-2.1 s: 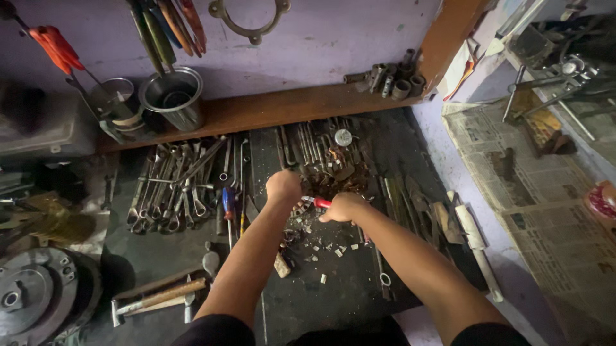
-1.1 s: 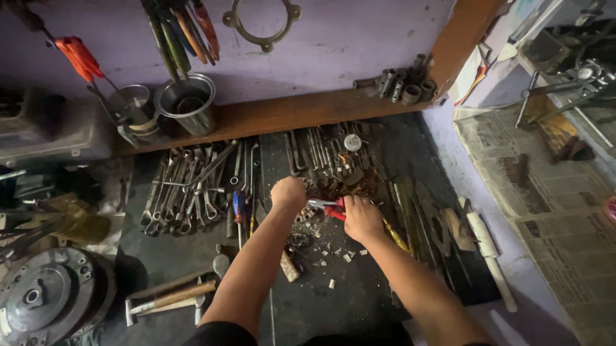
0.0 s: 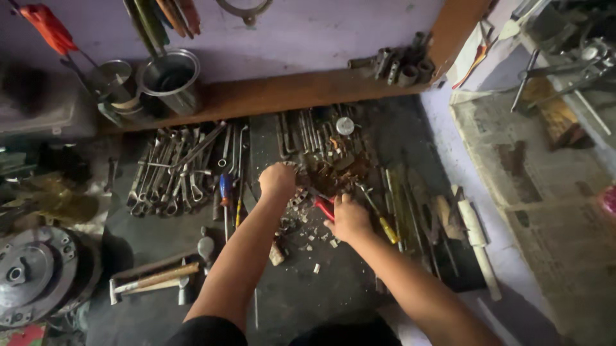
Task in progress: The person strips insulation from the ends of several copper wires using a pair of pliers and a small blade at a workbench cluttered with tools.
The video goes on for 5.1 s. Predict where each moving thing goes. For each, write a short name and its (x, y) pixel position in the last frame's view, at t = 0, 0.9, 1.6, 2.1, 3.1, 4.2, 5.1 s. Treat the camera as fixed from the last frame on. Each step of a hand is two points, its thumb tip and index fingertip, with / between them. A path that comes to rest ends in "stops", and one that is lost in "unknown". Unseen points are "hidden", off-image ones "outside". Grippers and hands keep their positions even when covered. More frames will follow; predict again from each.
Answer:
yellow-handled screwdriver: (381, 219) (381, 219) (381, 219) (381, 219) (399, 199) (327, 183) (328, 184)
left hand: (288, 181)/(288, 178) (294, 185)/(290, 183) (303, 197)/(301, 197) (307, 196)/(311, 177) (303, 196)/(304, 181) (301, 198)/(303, 182) (299, 201)/(300, 181)
right hand: (327, 224)/(341, 197) (330, 226)/(341, 198) (330, 225)/(340, 199) (330, 227)/(340, 197) (403, 214)/(405, 205) (334, 186)/(329, 180) (337, 185)/(330, 179)

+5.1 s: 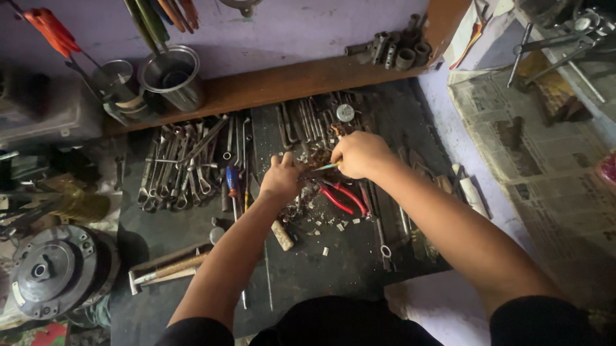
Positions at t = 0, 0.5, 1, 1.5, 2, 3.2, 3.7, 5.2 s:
yellow-handled screwdriver: (333, 165) (329, 165) (325, 163) (326, 168) (326, 174) (336, 176) (333, 179) (315, 171)
right hand: (342, 167)/(334, 162) (337, 168)/(332, 162) (335, 162)/(326, 159) (318, 168)/(317, 163) (331, 188)/(338, 186) (342, 179)/(338, 176) (336, 187)/(333, 183) (324, 185)/(322, 182)

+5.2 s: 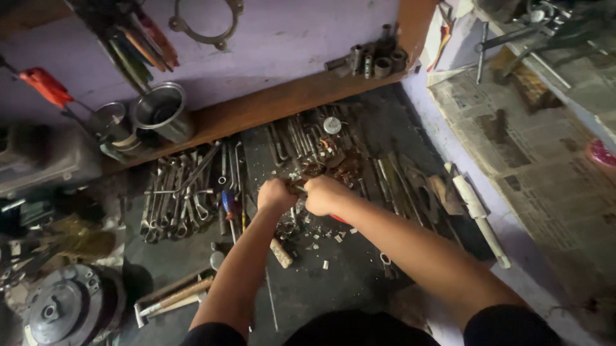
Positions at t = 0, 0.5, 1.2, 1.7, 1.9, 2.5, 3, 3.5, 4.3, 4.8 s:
yellow-handled screwdriver: (303, 190) (300, 186) (304, 188) (302, 190) (302, 190) (299, 190) (321, 179) (302, 185) (305, 188) (304, 190)
left hand: (298, 195)/(291, 188) (292, 193)/(285, 185) (290, 195)/(276, 176) (293, 191)/(280, 180) (293, 191)/(279, 181) (293, 189)/(277, 179) (292, 190)/(278, 180) (296, 191)/(282, 185) stops
right hand: (314, 203)/(312, 200) (310, 193)/(304, 189) (309, 195)/(303, 187) (311, 196)/(304, 187) (310, 197)/(304, 188) (309, 200)/(305, 188) (336, 186)/(329, 177) (315, 187)/(311, 183) (312, 193)/(314, 203) (313, 199)/(310, 205)

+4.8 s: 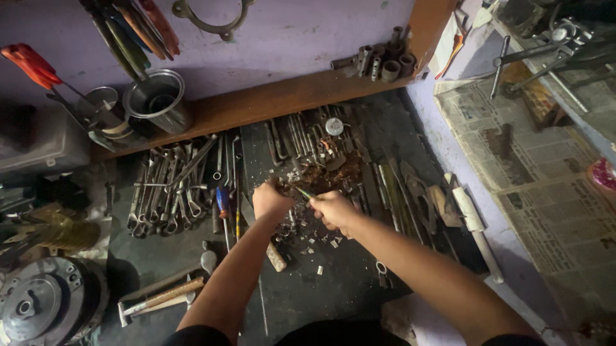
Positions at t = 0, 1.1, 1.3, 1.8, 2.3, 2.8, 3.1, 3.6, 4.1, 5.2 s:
red-handled pliers: (330, 216) (330, 216) (330, 216) (320, 208) (340, 175) (328, 199) (320, 189) (320, 196) (314, 192) (313, 195)
yellow-handled screwdriver: (308, 195) (322, 206) (357, 195) (363, 215) stops
left hand: (291, 195)/(283, 186) (294, 198)/(287, 188) (289, 198)/(285, 190) (291, 196)/(286, 191) (288, 194)/(284, 188) (291, 194)/(285, 187) (291, 197)/(285, 188) (286, 194)/(284, 188) (288, 194)/(286, 189) (305, 204)/(290, 191)
right hand: (313, 202)/(310, 209) (334, 203)/(331, 202) (368, 192)/(366, 183) (327, 226)/(330, 212) (341, 192)/(343, 187) (335, 203)/(333, 194) (308, 214)/(323, 185) (339, 211)/(334, 197) (341, 199)/(338, 196) (332, 199)/(331, 199)

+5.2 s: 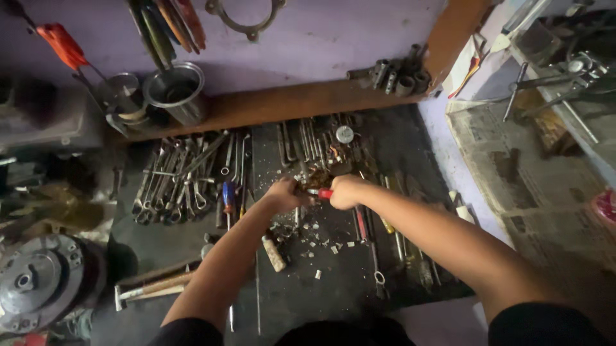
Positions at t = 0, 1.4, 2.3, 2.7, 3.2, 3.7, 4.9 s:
right hand: (340, 200)/(339, 201) (348, 201)/(343, 194) (340, 209)/(332, 200) (344, 205)/(333, 194) (343, 205)/(331, 193) (338, 217)/(338, 199) (323, 207)/(326, 176)

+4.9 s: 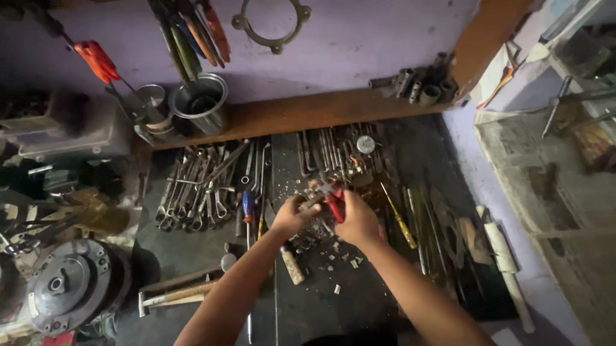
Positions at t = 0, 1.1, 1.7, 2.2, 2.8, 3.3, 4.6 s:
red-handled pliers: (334, 201) (353, 209) (338, 197) (343, 202) (348, 210) (336, 205) (341, 213)
left hand: (318, 208)/(302, 199) (317, 215)/(311, 197) (316, 217)/(310, 200) (320, 212)/(311, 196) (320, 218)/(312, 194) (317, 216)/(307, 198) (323, 220)/(318, 203)
right hand: (338, 222)/(341, 190) (362, 234)/(349, 217) (350, 206)/(352, 197) (356, 223)/(356, 215) (366, 227)/(356, 217) (351, 217)/(347, 212) (365, 241)/(361, 231)

